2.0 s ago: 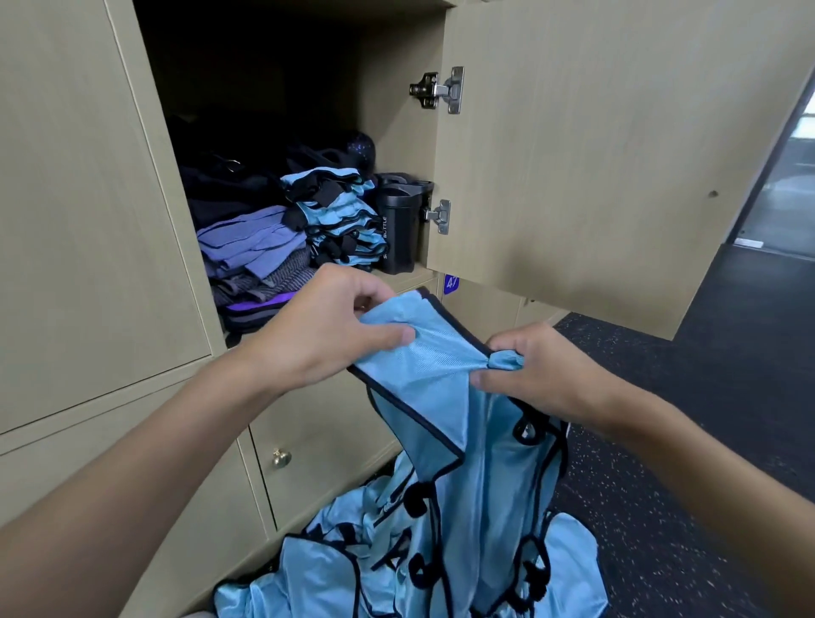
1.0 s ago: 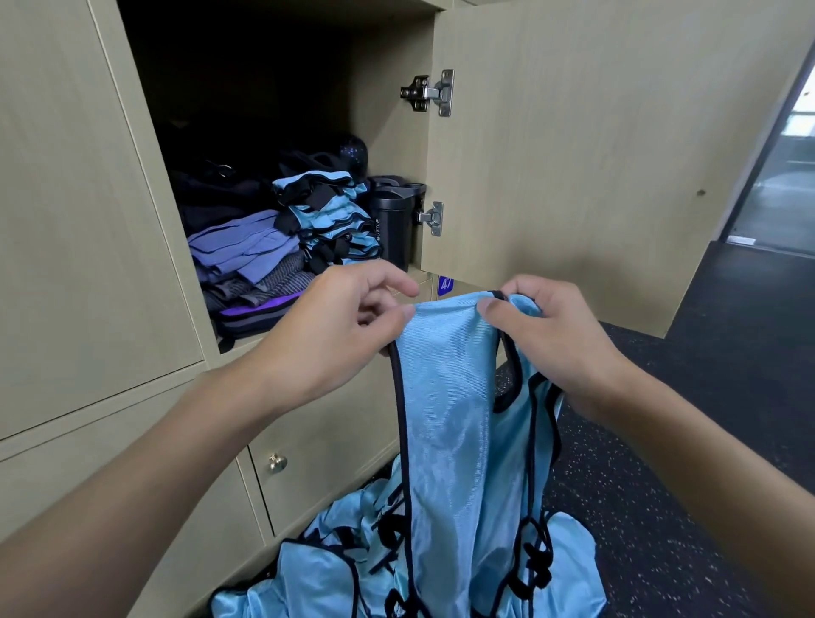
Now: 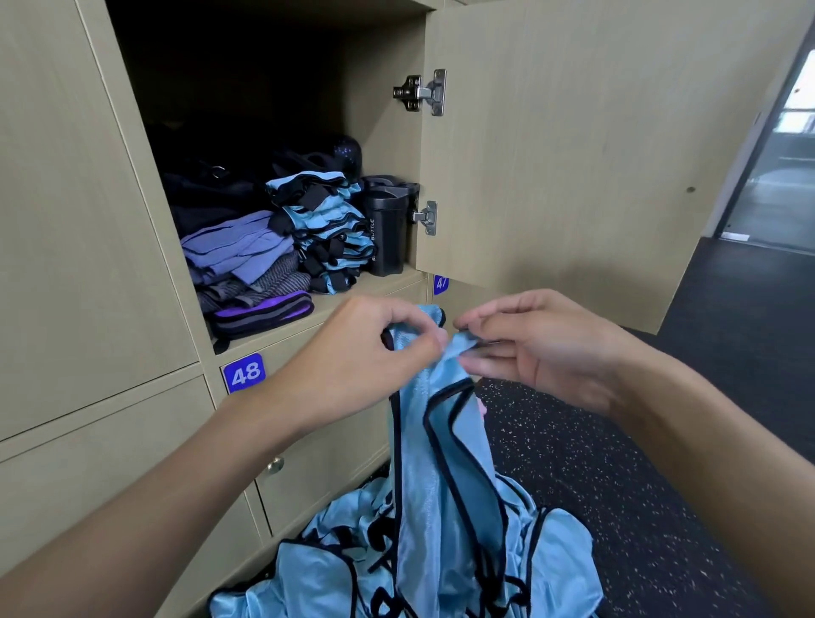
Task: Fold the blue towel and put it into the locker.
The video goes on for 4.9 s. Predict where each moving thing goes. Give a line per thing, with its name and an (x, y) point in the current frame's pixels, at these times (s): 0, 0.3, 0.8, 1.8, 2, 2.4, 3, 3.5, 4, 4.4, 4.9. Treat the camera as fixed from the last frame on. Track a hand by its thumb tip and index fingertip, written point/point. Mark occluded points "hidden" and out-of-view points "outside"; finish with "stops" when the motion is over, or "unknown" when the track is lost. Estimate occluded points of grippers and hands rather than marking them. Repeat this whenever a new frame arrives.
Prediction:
light blue vest with black trim: (446, 471) (436, 470) (430, 424) (463, 340) (451, 341) (444, 368) (453, 365) (442, 400) (463, 411) (443, 401) (451, 388)
left hand: (443, 335)/(445, 345) (433, 356)/(438, 345) (401, 285)/(431, 287) (389, 166)/(381, 143) (390, 156)/(369, 116) (416, 246)/(392, 184) (408, 259)/(364, 193) (398, 281)/(336, 184) (453, 347)/(416, 246) (438, 283)/(386, 220) (444, 326)/(363, 231)
right hand: (465, 332)/(452, 332) (462, 342)/(439, 320) (447, 314)/(444, 311) (489, 156)/(495, 151) (472, 169)/(516, 98) (476, 198)/(511, 127) (456, 252)/(511, 159) (461, 275)/(506, 175) (460, 290)/(482, 203) (436, 320)/(486, 223) (469, 267)/(536, 209)

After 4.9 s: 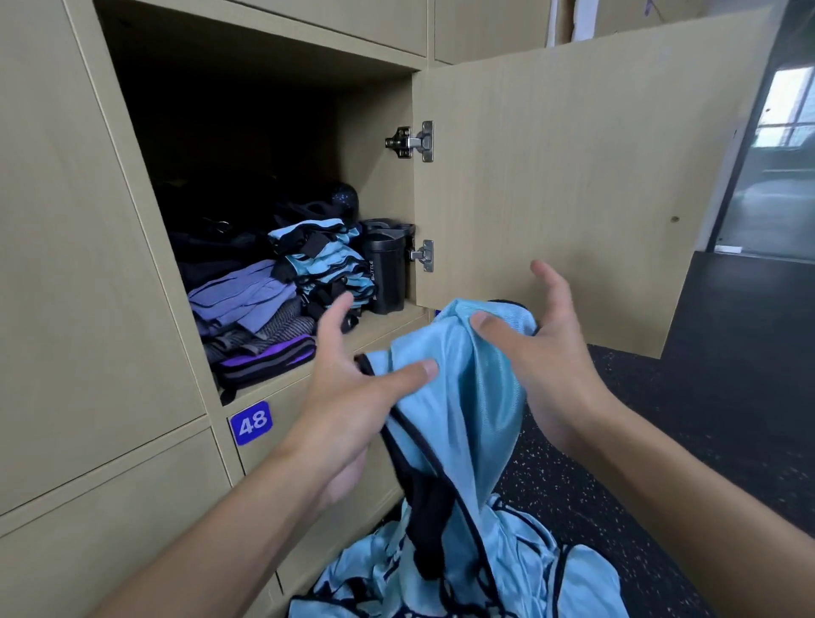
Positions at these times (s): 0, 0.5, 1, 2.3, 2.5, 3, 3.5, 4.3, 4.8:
light blue vest with black trim: (458, 433) (441, 470) (425, 478) (459, 495) (463, 478) (445, 489) (439, 510) (420, 494) (417, 478)
left hand: (448, 372)/(364, 283) (392, 336)/(313, 276) (410, 375)/(330, 301) (377, 394)/(383, 375) (398, 428)/(393, 380) (389, 403)/(375, 418) (418, 376)/(393, 414) (373, 322)/(390, 339) (418, 397)/(415, 364)
right hand: (468, 311)/(528, 251) (443, 380)/(484, 274) (454, 371)/(481, 279) (497, 379)/(497, 362) (501, 378)/(503, 348) (501, 386)/(522, 404) (443, 403)/(457, 420) (417, 441)/(436, 342) (435, 431)/(435, 355)

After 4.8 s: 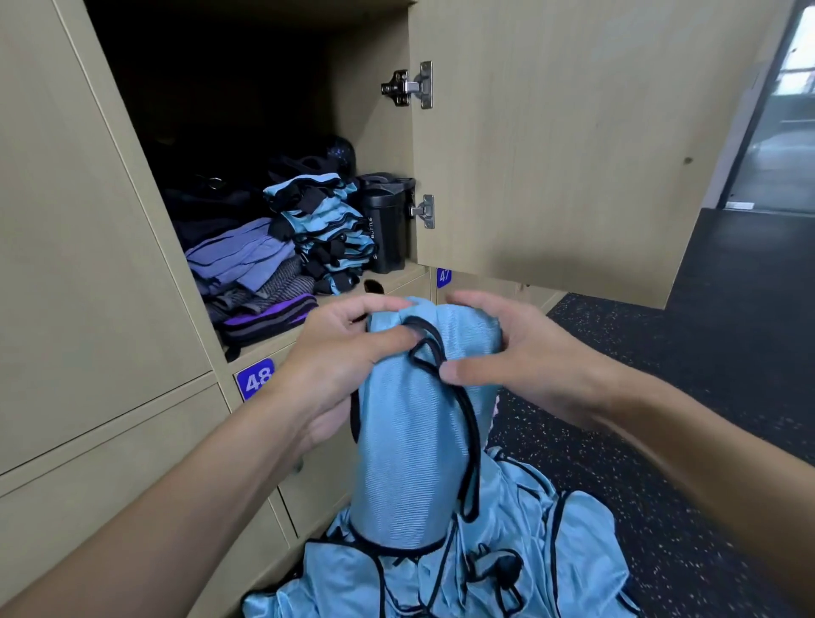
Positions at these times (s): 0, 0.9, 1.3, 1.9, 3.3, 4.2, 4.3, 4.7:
light blue vest with black trim: (420, 420) (456, 365) (439, 347) (448, 350) (296, 175) (302, 167) (302, 167) hidden
left hand: (419, 342)/(416, 311) (445, 344)/(401, 263) (432, 324)/(363, 222) (443, 376)/(430, 302) (295, 181)/(274, 160) (330, 216)/(319, 201) (353, 271)/(356, 271) (389, 502)/(392, 509)
right hand: (437, 375)/(437, 303) (458, 300)/(485, 258) (433, 373)/(448, 265) (455, 347)/(454, 254) (308, 179)/(315, 159) (352, 233)/(355, 213) (375, 286)/(377, 268) (449, 509)/(449, 494)

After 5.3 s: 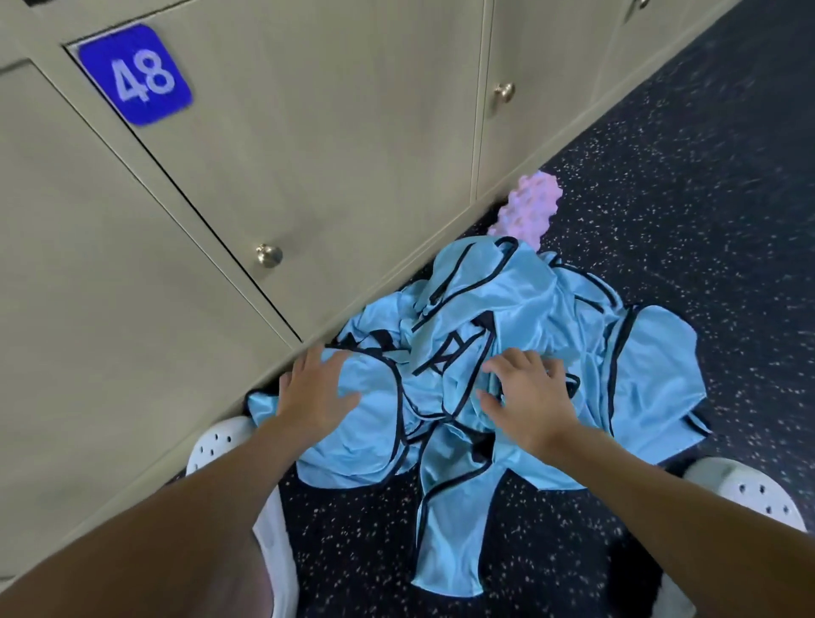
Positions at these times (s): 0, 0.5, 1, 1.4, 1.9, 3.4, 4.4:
light blue vest with black trim: (456, 478) (456, 478) (456, 478) (457, 476) (477, 335) (410, 97) (465, 96)
left hand: (362, 389)/(348, 348) (348, 396)/(354, 389) (434, 609)/(441, 559) (418, 569)/(417, 576) (403, 227)/(427, 215) unknown
right hand: (477, 380)/(479, 360) (440, 410)/(439, 402) (466, 596)/(467, 588) (468, 563)/(464, 556) (533, 224)/(523, 233) outside outside

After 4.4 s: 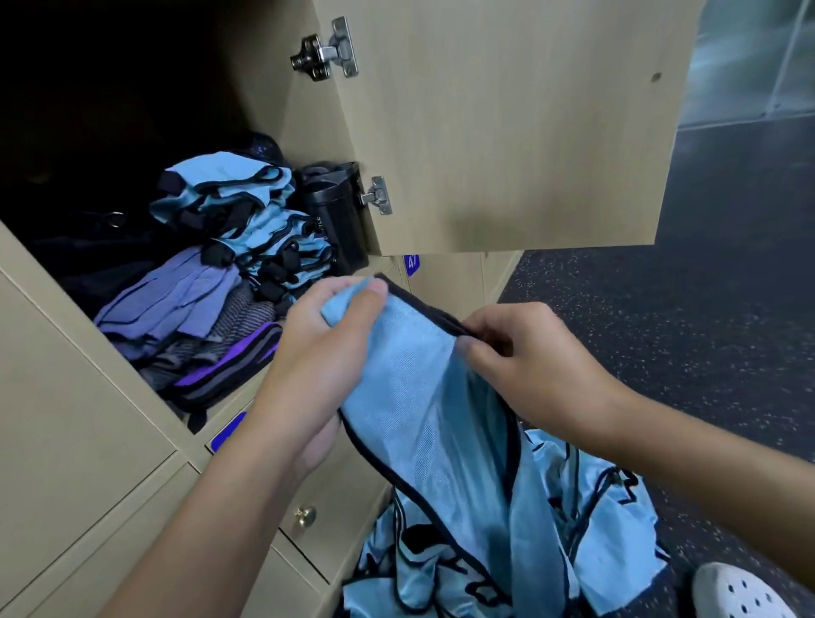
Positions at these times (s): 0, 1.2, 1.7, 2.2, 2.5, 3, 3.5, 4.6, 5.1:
light blue vest with black trim: (446, 440) (485, 476) (430, 437) (457, 481) (431, 452) (461, 486) (432, 478) (464, 417) (468, 407)
left hand: (393, 271)/(395, 291) (477, 368)/(477, 363) (327, 288)/(317, 319) (448, 366)/(458, 370) (380, 315)/(379, 341) (455, 381)/(456, 389) (376, 330)/(386, 349) (399, 316)/(410, 321) (396, 295)/(380, 300)
right hand: (457, 337)/(456, 362) (457, 357)/(449, 368) (479, 338)/(476, 348) (453, 358)/(455, 370) (479, 336)/(468, 345) (450, 356)/(454, 357) (514, 329)/(474, 316) (441, 285)/(451, 301) (451, 268)/(468, 277)

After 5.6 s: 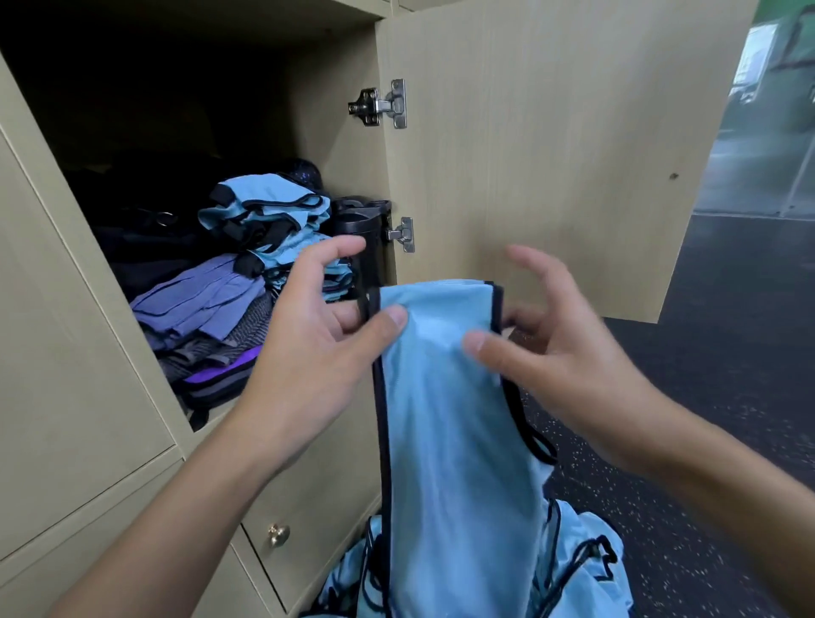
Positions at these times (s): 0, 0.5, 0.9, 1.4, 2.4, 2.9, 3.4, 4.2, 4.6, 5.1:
light blue vest with black trim: (458, 452) (489, 430) (475, 444) (462, 483) (462, 480) (432, 445) (482, 483) (453, 471) (470, 485) (457, 480)
left hand: (398, 308)/(373, 242) (408, 325)/(342, 249) (431, 326)/(345, 260) (451, 358)/(371, 273) (443, 357)/(415, 292) (404, 332)/(343, 289) (451, 396)/(378, 306) (403, 364)/(338, 305) (409, 397)/(366, 294) (409, 423)/(393, 309)
right hand: (465, 341)/(485, 260) (489, 310)/(510, 232) (474, 327)/(493, 228) (476, 362)/(485, 256) (482, 391)/(497, 275) (464, 375)/(511, 267) (479, 354)/(529, 256) (494, 382)/(522, 280) (506, 394)/(527, 287) (501, 377)/(539, 289)

